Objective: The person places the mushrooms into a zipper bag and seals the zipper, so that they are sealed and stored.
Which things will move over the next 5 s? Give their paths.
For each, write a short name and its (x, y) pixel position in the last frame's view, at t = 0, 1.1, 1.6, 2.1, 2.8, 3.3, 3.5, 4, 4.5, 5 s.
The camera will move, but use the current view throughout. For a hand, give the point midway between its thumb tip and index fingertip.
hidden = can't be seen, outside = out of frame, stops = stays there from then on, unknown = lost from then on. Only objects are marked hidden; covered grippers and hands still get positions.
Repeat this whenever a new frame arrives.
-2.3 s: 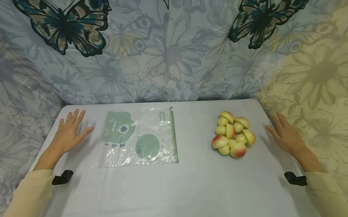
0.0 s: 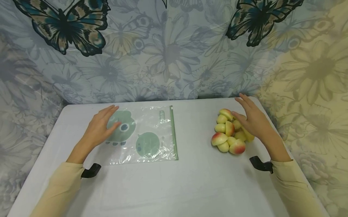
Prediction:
left hand: (123, 116) (151, 120) (167, 127) (177, 131) (184, 132) (184, 132) (183, 132) (181, 132) (177, 132) (171, 131)
right hand: (239, 106) (195, 117) (190, 126) (187, 128) (183, 129) (179, 128) stops

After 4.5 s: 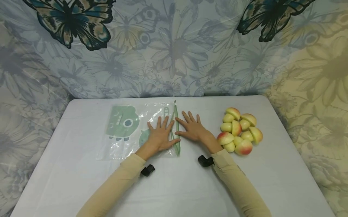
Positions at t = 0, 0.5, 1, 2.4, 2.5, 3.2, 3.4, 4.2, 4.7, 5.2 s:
left hand: (181, 130) (176, 129) (172, 129) (163, 125) (164, 125) (161, 129) (160, 129) (158, 127) (162, 129) (163, 129)

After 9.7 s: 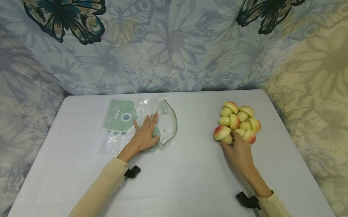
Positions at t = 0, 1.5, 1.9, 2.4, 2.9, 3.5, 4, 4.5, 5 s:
yellow toy mushroom with red-tipped cap: (223, 134) (209, 124) (206, 121) (197, 119) (184, 116) (172, 118) (171, 118) (169, 115) (169, 114)
right hand: (231, 138) (219, 125) (216, 121) (207, 119) (193, 116) (181, 118) (179, 117) (177, 115) (176, 113)

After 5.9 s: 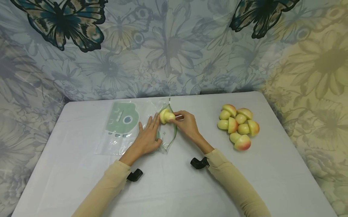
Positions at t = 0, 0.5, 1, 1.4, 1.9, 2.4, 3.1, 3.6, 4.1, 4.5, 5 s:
yellow toy mushroom with red-tipped cap: (167, 116) (167, 115) (166, 115) (165, 114) (164, 113) (162, 114) (161, 112) (159, 111) (158, 110) stops
right hand: (176, 117) (176, 119) (176, 117) (178, 116) (176, 116) (173, 117) (172, 114) (173, 113) (170, 112) (168, 111) (167, 111)

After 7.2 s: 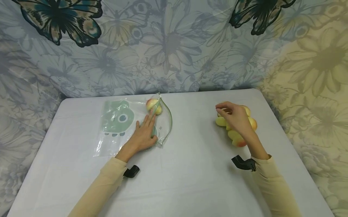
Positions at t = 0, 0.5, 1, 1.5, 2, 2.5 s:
yellow toy mushroom with red-tipped cap: (238, 138) (238, 138) (234, 142) (235, 146) (233, 147) (224, 141)
right hand: (221, 109) (236, 124) (234, 136) (234, 142) (232, 139) (227, 132)

